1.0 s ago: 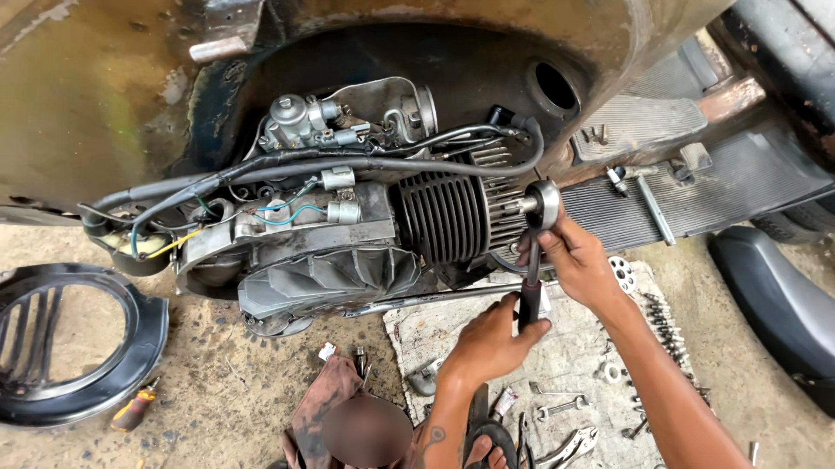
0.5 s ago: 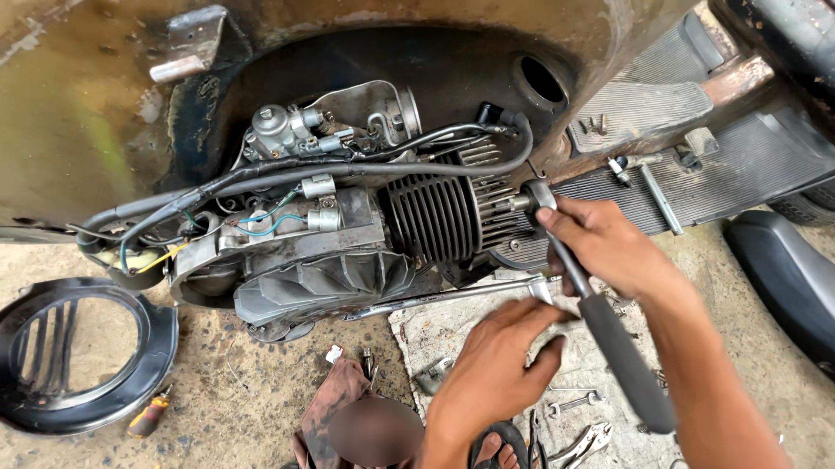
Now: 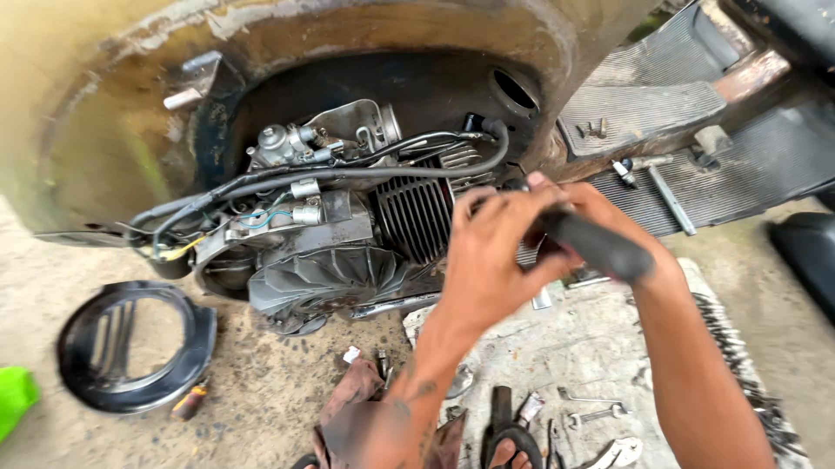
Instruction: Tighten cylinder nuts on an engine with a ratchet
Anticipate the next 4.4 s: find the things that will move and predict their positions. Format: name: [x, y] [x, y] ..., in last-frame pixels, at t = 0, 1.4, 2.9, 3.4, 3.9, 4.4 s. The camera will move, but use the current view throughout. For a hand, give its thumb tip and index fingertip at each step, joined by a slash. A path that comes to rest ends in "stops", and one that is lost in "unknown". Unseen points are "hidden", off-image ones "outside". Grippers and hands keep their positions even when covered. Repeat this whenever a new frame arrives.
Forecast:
ratchet wrench with black handle: [564, 225] [552, 297] [587, 240] [591, 209] [553, 287] [548, 114]
left hand: [581, 258]/[558, 213] [509, 214]/[499, 203] [515, 221]/[500, 193] [511, 216]/[497, 193] [509, 220]/[496, 193] [513, 215]/[496, 193]
right hand: [537, 210]/[554, 214] [536, 352]/[540, 342] [554, 272]/[592, 220] [556, 227]/[580, 179] [539, 350]/[571, 326] [530, 124]/[554, 98]

